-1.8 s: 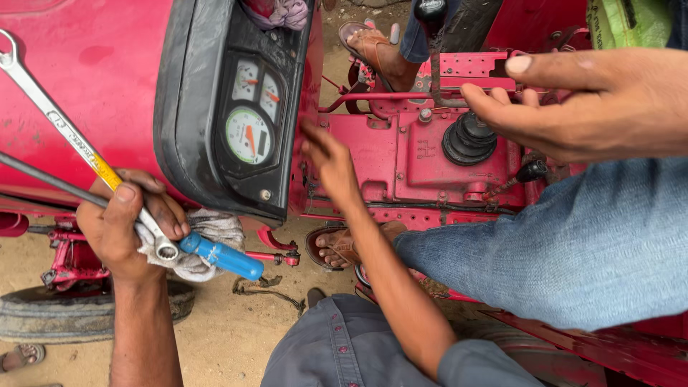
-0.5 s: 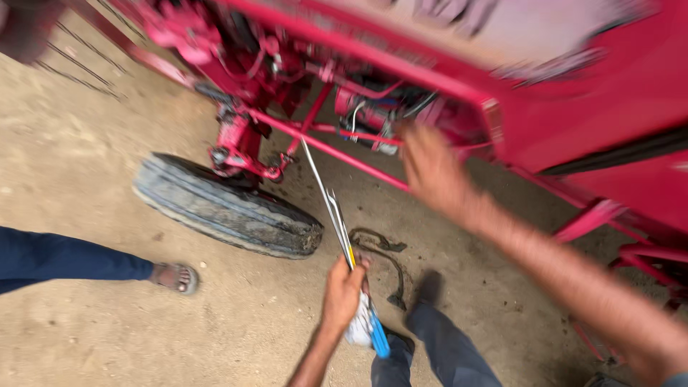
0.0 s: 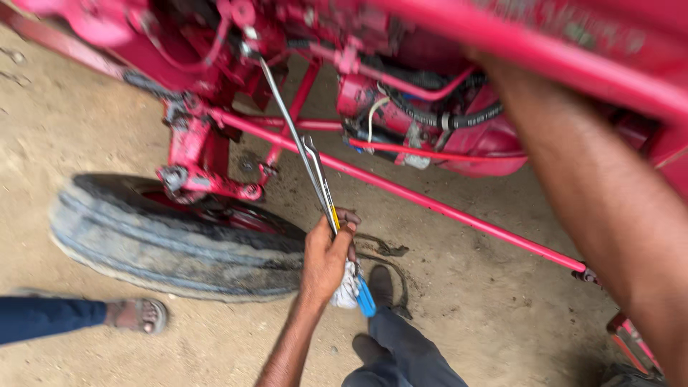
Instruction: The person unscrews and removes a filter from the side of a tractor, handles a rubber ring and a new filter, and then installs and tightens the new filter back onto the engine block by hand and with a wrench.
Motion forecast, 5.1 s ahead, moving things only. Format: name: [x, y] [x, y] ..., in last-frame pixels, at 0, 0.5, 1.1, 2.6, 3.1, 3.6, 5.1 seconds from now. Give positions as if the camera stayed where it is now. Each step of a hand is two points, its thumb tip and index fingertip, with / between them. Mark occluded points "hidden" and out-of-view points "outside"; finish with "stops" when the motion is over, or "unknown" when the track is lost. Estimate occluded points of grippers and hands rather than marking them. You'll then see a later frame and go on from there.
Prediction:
silver ring wrench with yellow band: [331, 210] [297, 198] [292, 190] [272, 220] [216, 230] hidden outside
long screwdriver with blue handle: [319, 191] [300, 193] [297, 182] [301, 217] [256, 213] [166, 234] [166, 234]
white cloth rag: [347, 287] [282, 272] [279, 266] [255, 302] hidden hidden outside
left hand: [352, 226]/[356, 224] [313, 216]/[318, 216] [308, 211]/[315, 211] [281, 229]/[291, 247] [198, 236]/[216, 246] [2, 199]/[33, 219] [24, 121]/[42, 128]
right hand: [431, 35]/[431, 24] [437, 6]/outside outside [322, 248]/[321, 224] [220, 240]/[218, 227] unknown

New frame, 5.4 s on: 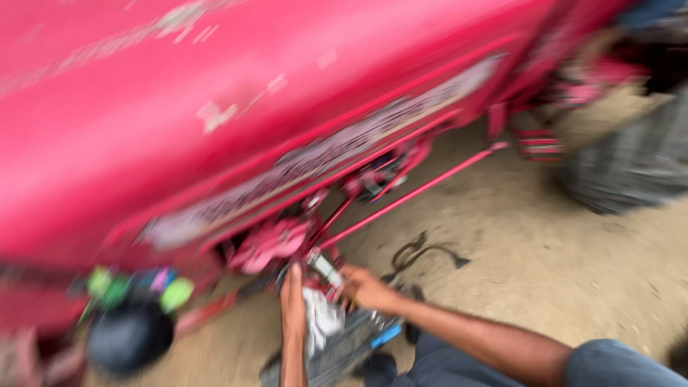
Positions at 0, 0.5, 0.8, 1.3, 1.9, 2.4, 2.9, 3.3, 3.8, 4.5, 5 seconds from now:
silver ring wrench with yellow band: [340, 283] [418, 255] [457, 227] [427, 231] [307, 273] [252, 277] [274, 239] [267, 268] [273, 266] [271, 238] [243, 281]
white cloth rag: [320, 319] [433, 275] [481, 244] [393, 289] [309, 319] [298, 345] stops
left hand: [298, 271]/[306, 266] [402, 224]/[410, 214] [447, 211]/[445, 200] [360, 271]/[352, 277] [310, 308]/[297, 301] [221, 237]/[220, 232] [229, 234]/[227, 231] [235, 234]/[231, 232] stops
right hand: [342, 286]/[334, 281] [437, 274]/[427, 273] [464, 240]/[457, 241] [442, 239]/[430, 242] [305, 268]/[299, 272] [246, 263]/[243, 267] [265, 249]/[272, 248] [252, 249]/[248, 257] [252, 248]/[256, 247] [268, 248]/[270, 245] [242, 264]/[242, 266]

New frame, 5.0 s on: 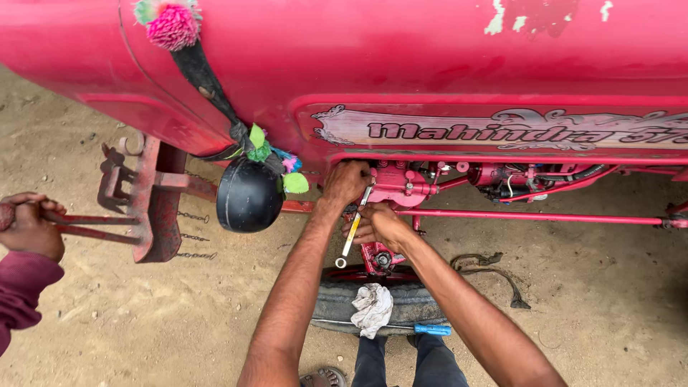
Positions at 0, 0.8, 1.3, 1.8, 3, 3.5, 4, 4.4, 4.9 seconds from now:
silver ring wrench with yellow band: [356, 223] [378, 225] [377, 215] [424, 206] [407, 186] [353, 219] [394, 213] [352, 222] [408, 184]
left hand: [373, 179]/[369, 173] [387, 178]/[386, 172] [390, 182]/[386, 174] [400, 181]/[395, 178] [382, 181]/[382, 175] [377, 185]/[372, 179] [373, 178]/[369, 172] [371, 180]/[369, 173] [377, 179]/[370, 174]
right hand: [366, 208]/[359, 208] [390, 200]/[383, 196] [408, 189]/[405, 190] [421, 200]/[417, 204] [406, 185]/[407, 179] [360, 207]/[352, 204] [386, 205]/[380, 206] [361, 205]/[350, 206] [394, 192]/[395, 188]

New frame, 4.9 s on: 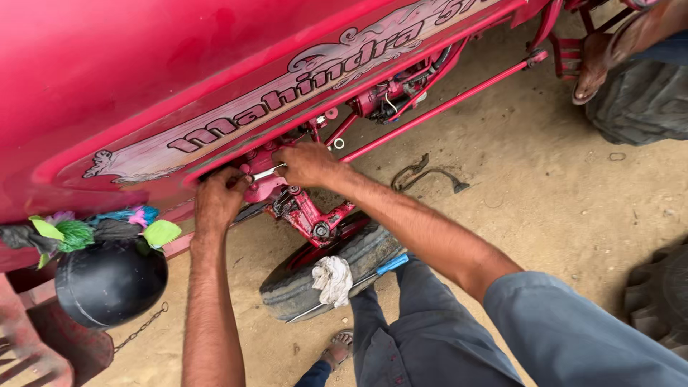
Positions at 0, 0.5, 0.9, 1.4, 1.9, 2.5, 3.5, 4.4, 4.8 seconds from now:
silver ring wrench with yellow band: [288, 163] [247, 236] [293, 175] [300, 165] [267, 229] [255, 229] [287, 208] [245, 226] [298, 181]
left hand: [249, 179]/[242, 176] [261, 181]/[252, 180] [260, 173]/[256, 174] [245, 173]/[242, 170] [241, 182]/[238, 176] [248, 180]/[243, 172] [242, 177]/[239, 175] [248, 184]/[244, 177] [246, 179]/[241, 171]
right hand: [277, 181]/[279, 173] [253, 221]/[247, 223] [301, 179]/[298, 182] [294, 177]/[293, 175] [253, 195]/[249, 198] [254, 201]/[253, 198] [279, 200]/[272, 199] [253, 231]/[245, 227] [301, 188]/[303, 187]

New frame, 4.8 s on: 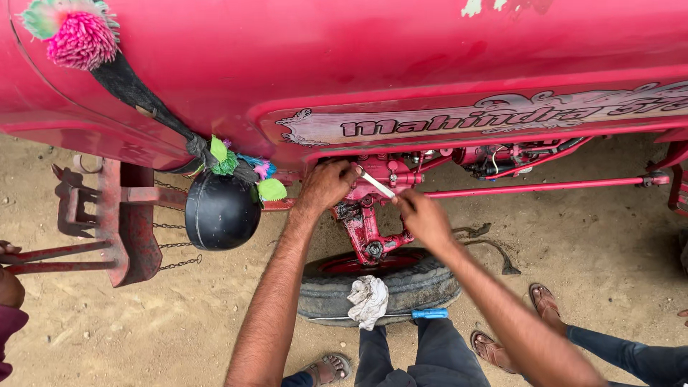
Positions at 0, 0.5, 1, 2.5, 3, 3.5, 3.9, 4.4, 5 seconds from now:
silver ring wrench with yellow band: [393, 197] [362, 203] [332, 212] outside outside [478, 26] [374, 207] [358, 217] [400, 186]
left hand: [355, 177]/[351, 169] [348, 179]/[347, 172] [354, 178]/[352, 171] [354, 176]/[350, 167] [350, 169]/[343, 165] [331, 179]/[332, 181] [333, 173]/[333, 171] [334, 165]/[343, 169] [335, 167]/[344, 171]
right hand: [396, 205]/[395, 204] [356, 192]/[354, 193] [348, 201]/[338, 196] outside unknown

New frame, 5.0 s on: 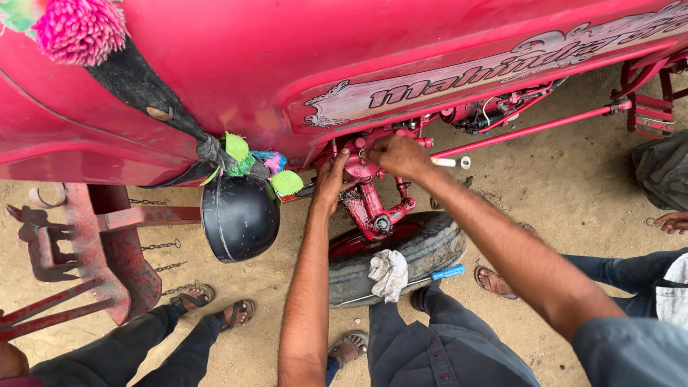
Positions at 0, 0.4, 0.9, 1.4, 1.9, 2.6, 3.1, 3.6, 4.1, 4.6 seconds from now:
silver ring wrench with yellow band: [417, 160] [377, 202] [410, 185] [416, 155] [414, 144] [425, 143] [419, 130] [385, 190] [388, 165] [367, 201]
right hand: [367, 154]/[372, 157] [371, 153]/[363, 163] [370, 145]/[371, 157] [369, 147]/[379, 152] [363, 152]/[367, 150] [374, 149]/[376, 145] [366, 151]/[371, 152] [360, 148]/[363, 158] [372, 147]/[374, 160] [367, 147]/[357, 163]

